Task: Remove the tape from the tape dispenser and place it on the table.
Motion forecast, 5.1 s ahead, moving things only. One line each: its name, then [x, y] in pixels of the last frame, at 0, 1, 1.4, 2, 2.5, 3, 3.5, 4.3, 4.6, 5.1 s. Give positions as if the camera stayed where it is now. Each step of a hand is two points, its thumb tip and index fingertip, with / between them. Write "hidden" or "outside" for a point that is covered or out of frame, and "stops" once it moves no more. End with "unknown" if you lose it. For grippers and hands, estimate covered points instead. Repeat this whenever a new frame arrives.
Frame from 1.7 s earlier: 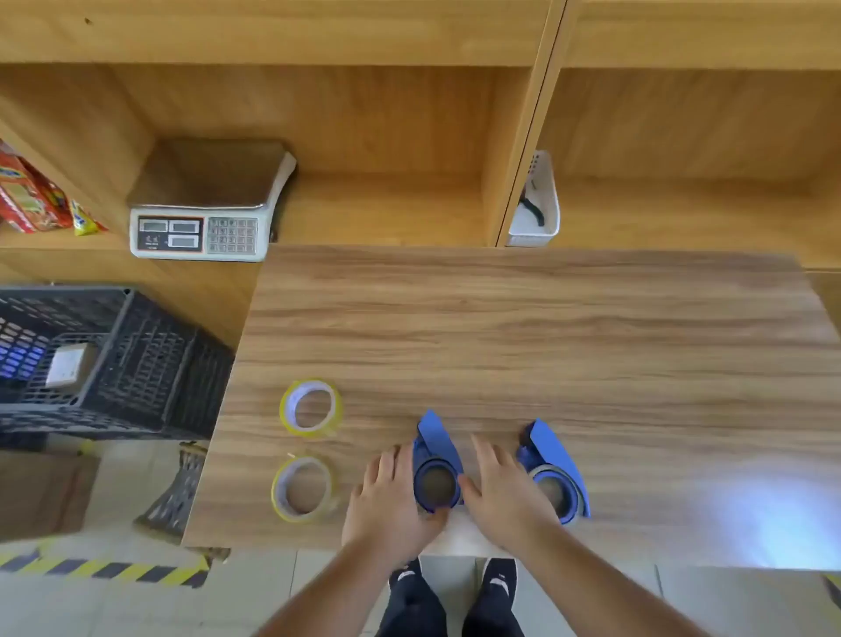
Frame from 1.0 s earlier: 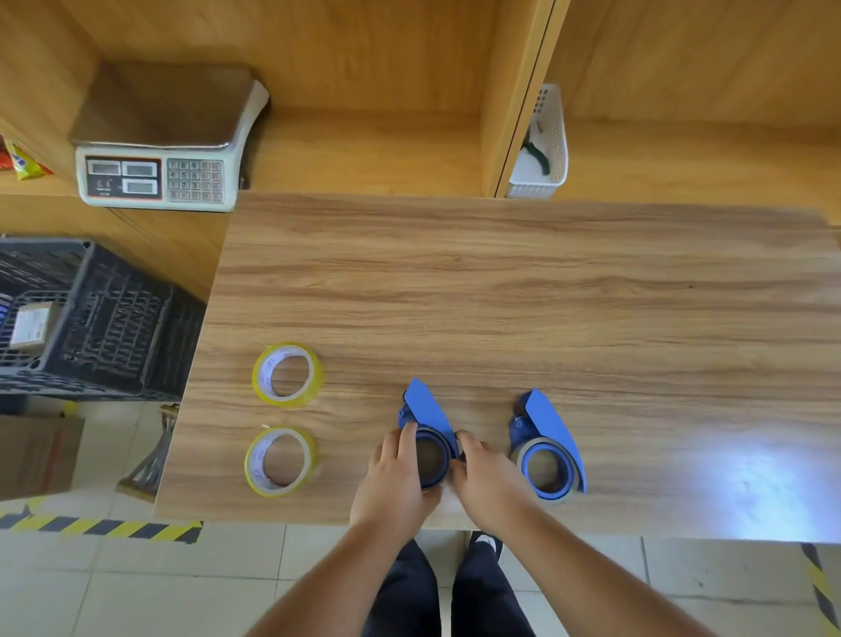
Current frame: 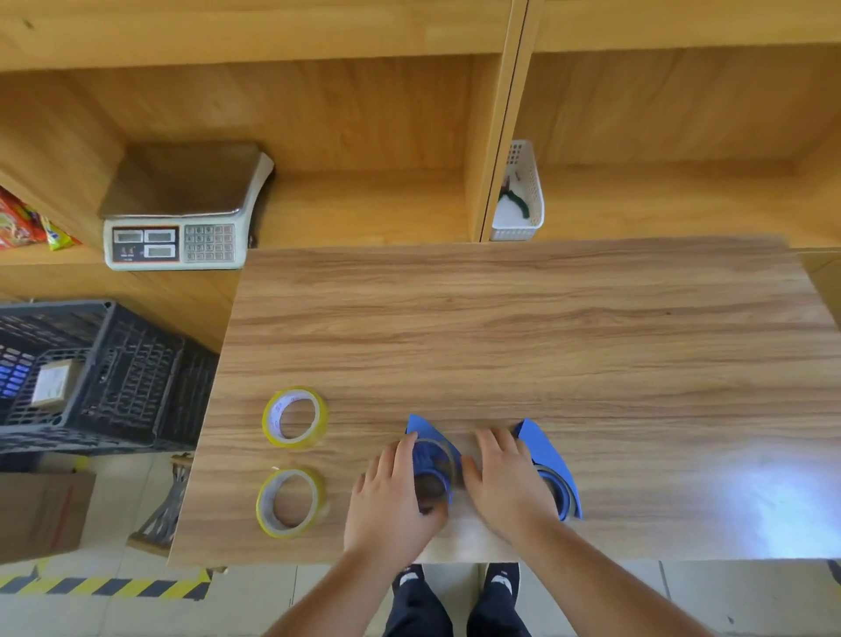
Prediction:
thin red-printed tape roll: [427, 470] [416, 343] stops
thin clear tape roll: [548, 495] [548, 495] [548, 495] [548, 495] [546, 495] [545, 502] [563, 477] [533, 350] [528, 349] [525, 350]
left hand: [444, 494]/[413, 427] [440, 354]/[406, 318] [447, 365]/[416, 315] [567, 526]/[523, 451] [577, 519]/[528, 458] [566, 528]/[534, 457] [590, 508]/[553, 432] [550, 368]/[523, 315] [543, 365]/[517, 314] [513, 371]/[487, 311]
right hand: [467, 454]/[476, 435] [515, 395]/[534, 366] [533, 403]/[550, 374] [581, 486]/[586, 461] [589, 506]/[578, 491] [607, 500]/[597, 490] [602, 440]/[611, 409] [605, 393]/[619, 371] [597, 394]/[613, 373] [526, 393]/[543, 361]

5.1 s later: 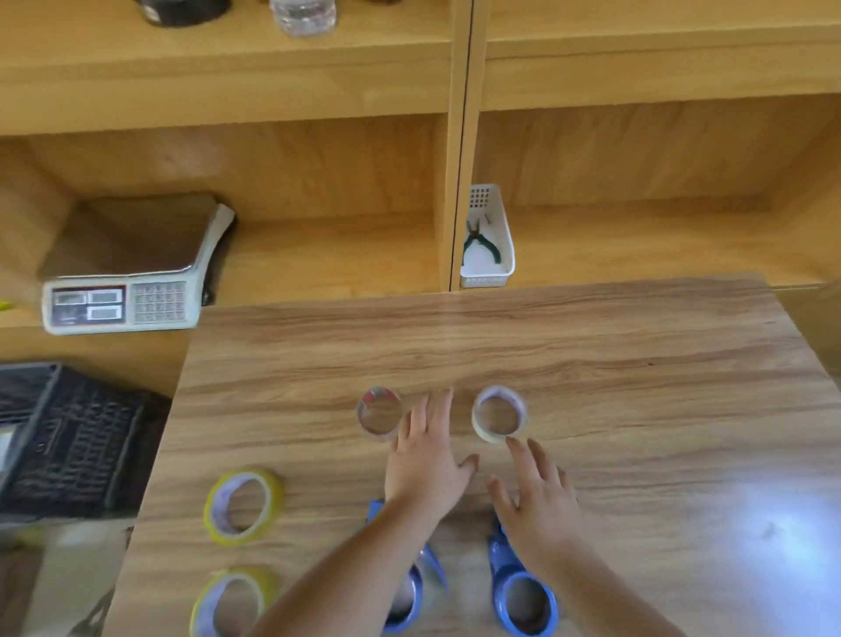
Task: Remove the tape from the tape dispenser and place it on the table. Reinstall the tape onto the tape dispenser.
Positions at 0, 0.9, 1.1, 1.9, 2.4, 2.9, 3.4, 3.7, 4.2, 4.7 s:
yellow tape roll: [243, 506] [240, 502] [242, 499] [370, 604] [388, 599] stops
yellow tape roll: [233, 605] [233, 605] [233, 605] [233, 605] [233, 605] [233, 605] [226, 620] [232, 614] [243, 594] [454, 589]
left hand: [479, 451]/[447, 382] [273, 514]/[189, 489] [271, 514]/[199, 487] outside/[341, 557] [422, 634]/[349, 566] [424, 624]/[349, 566] outside/[169, 615] outside/[176, 593] [263, 630]/[195, 594] outside/[426, 556]
right hand: [492, 480]/[511, 437] [332, 534]/[359, 475] [344, 531]/[370, 476] [421, 556]/[429, 505] [439, 569]/[446, 517] [430, 568]/[438, 516] [306, 597]/[322, 533] [275, 606]/[294, 542] [327, 586]/[344, 523] [536, 573]/[540, 526]

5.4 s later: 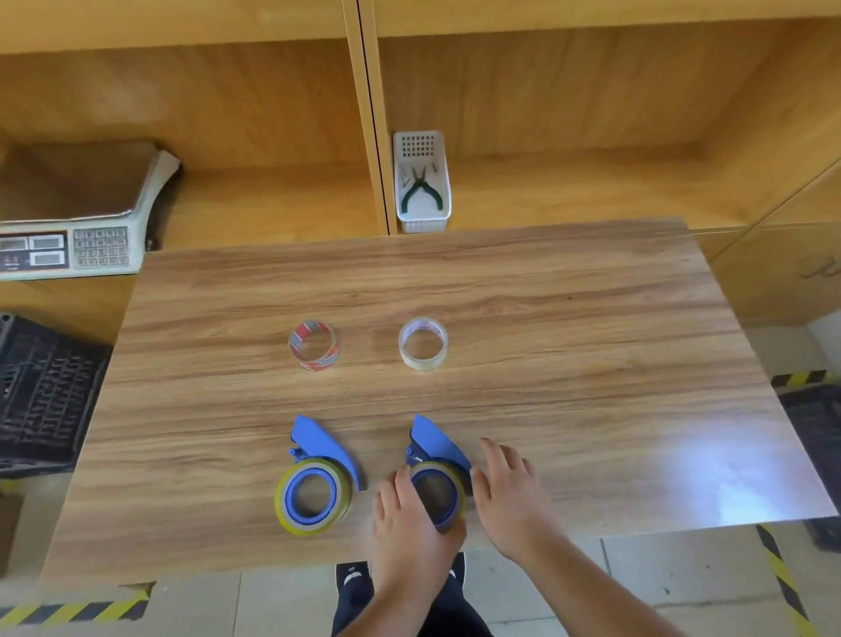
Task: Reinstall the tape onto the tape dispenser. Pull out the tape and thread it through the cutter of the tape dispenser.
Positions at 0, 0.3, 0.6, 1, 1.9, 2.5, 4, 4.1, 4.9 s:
blue tape dispenser: [317, 465] [317, 465] [317, 465] [317, 465] [311, 467] [316, 438] [339, 414] [336, 430] [293, 526]
yellow tape roll: [313, 495] [313, 495] [313, 495] [313, 495] [305, 498] [304, 472] [306, 496] [306, 519] outside
left hand: [466, 519]/[409, 468] [465, 516]/[408, 464] [454, 517]/[403, 462] [313, 515]/[268, 480] [292, 501]/[292, 478] [289, 460]/[281, 442] [154, 480]/[137, 468] [144, 474]/[140, 472] outside
right hand: [476, 466]/[484, 436] [468, 461]/[476, 429] [443, 450]/[452, 417] [351, 456]/[368, 420] [313, 494]/[332, 471] [320, 473]/[336, 441] [294, 479]/[290, 466] [265, 535]/[292, 465] outside/[196, 584]

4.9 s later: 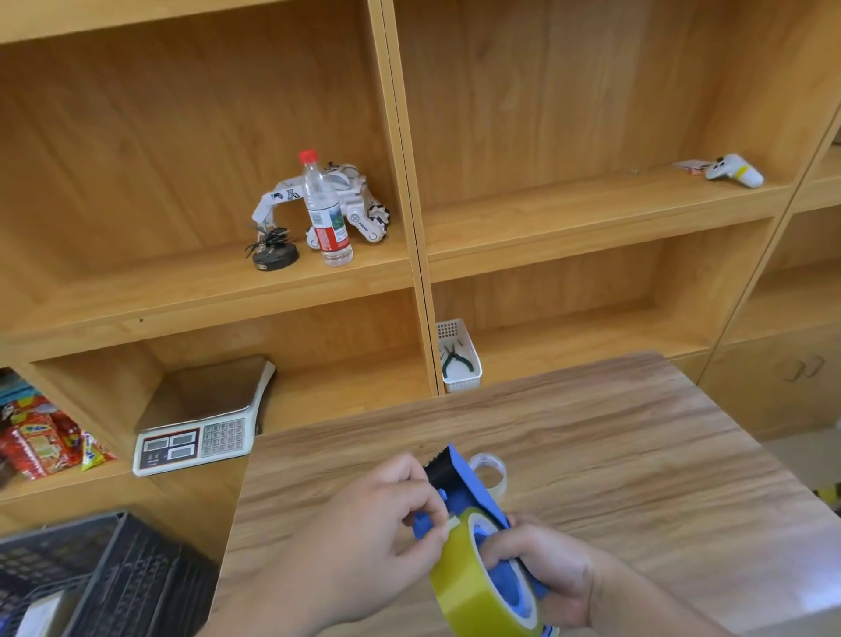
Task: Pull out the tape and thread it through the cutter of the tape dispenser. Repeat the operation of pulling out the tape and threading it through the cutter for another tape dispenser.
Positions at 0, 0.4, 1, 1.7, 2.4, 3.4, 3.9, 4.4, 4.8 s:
blue tape dispenser: [476, 521] [457, 538] [469, 537] [476, 520] [453, 546] [415, 561] [398, 599] [402, 606] [402, 610]
yellow tape roll: [484, 580] [483, 593] [502, 580] [503, 580] [486, 611] [410, 599] [393, 633] outside outside
left hand: [452, 527]/[440, 535] [447, 497]/[440, 504] [486, 459]/[480, 460] [441, 417]/[431, 425] [422, 468]/[427, 476] [384, 569]/[385, 571] [380, 623]/[378, 620] [386, 623]/[382, 623] [383, 620]/[375, 625]
right hand: [478, 581]/[433, 561] [471, 591]/[432, 574] [482, 570]/[457, 566] [492, 574]/[460, 559] [481, 606]/[447, 588] [416, 594]/[419, 579] [404, 620]/[406, 593] [410, 621]/[415, 592] [408, 627]/[418, 591]

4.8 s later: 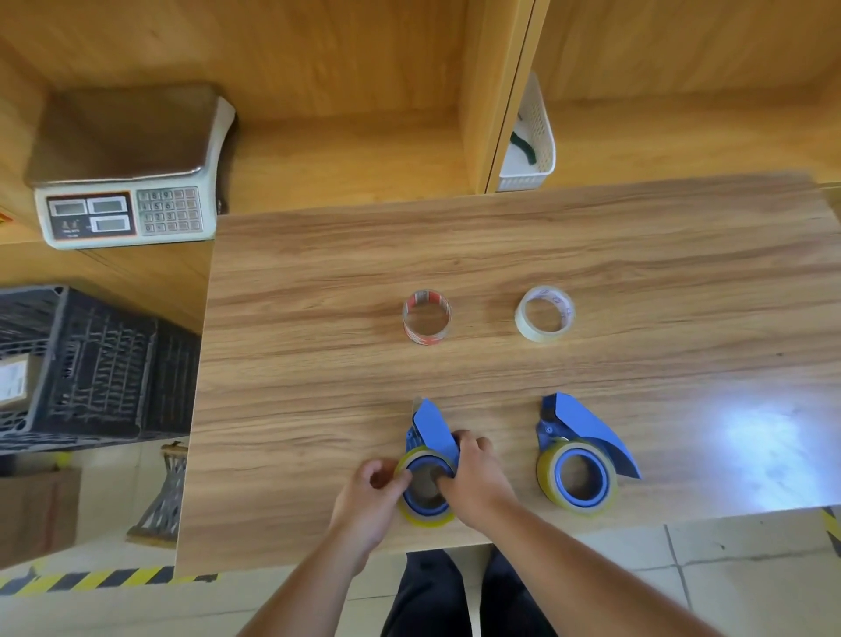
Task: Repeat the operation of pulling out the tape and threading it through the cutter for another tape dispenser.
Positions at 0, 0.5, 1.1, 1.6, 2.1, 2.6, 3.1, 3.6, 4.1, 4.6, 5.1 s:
blue tape dispenser: [578, 447] [569, 447] [566, 446] [568, 447] [595, 391] [635, 373] [667, 434] [694, 509] [706, 509] [792, 484] [713, 456]
yellow tape roll: [577, 475] [562, 477] [554, 477] [556, 480] [573, 425] [598, 411] [634, 474] [677, 507] [690, 521] [733, 521] [687, 507]
left hand: [409, 467]/[396, 463] [529, 449]/[511, 420] [584, 467]/[552, 452] [574, 478]/[548, 450] [601, 420]/[584, 428] [645, 425]/[646, 400] [764, 498]/[723, 500] outside/[840, 497] outside outside outside
right hand: [437, 474]/[448, 435] [575, 435]/[588, 389] [590, 467]/[599, 420] [600, 465]/[593, 441] [631, 429]/[619, 395] [673, 447]/[647, 417] [744, 562]/[665, 502] [778, 616]/[756, 611] [769, 624]/outside outside [825, 623]/[749, 559]

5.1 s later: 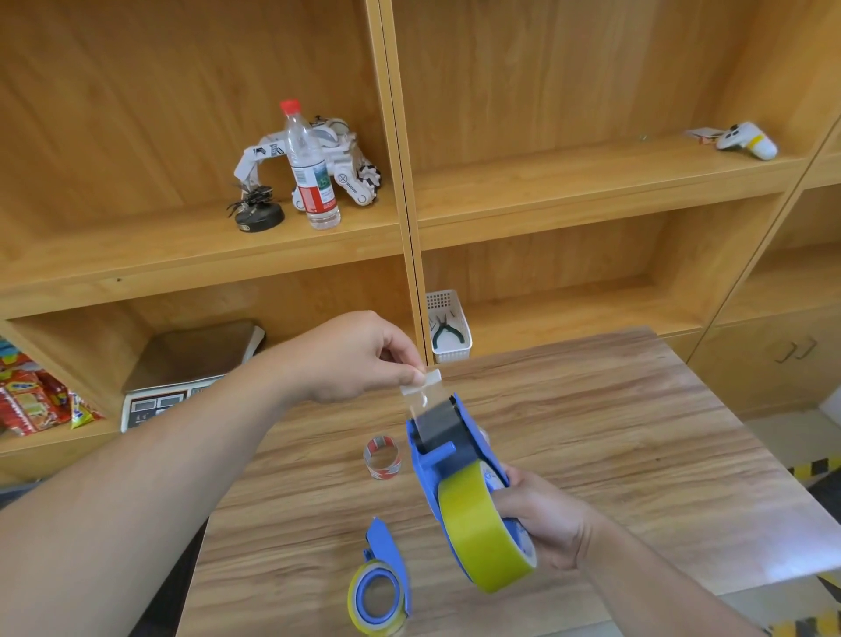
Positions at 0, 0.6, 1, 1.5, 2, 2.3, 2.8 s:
blue tape dispenser: [457, 473] [452, 495] [456, 510] [493, 497] [503, 546] [490, 561] [484, 562]
yellow tape roll: [486, 527] [485, 557] [491, 576] [493, 538] [501, 578] [492, 592] [485, 592]
left hand: [424, 375]/[423, 382] [425, 427]/[430, 438] [444, 465]/[461, 463] [427, 450]/[433, 453] [481, 558]/[473, 548] [474, 585]/[464, 573] [467, 583]/[458, 572]
right hand: [471, 525]/[441, 500] [462, 539]/[437, 510] [475, 558]/[450, 540] [504, 538]/[487, 518] [514, 573]/[506, 552] [504, 577]/[498, 560] [502, 577]/[494, 549]

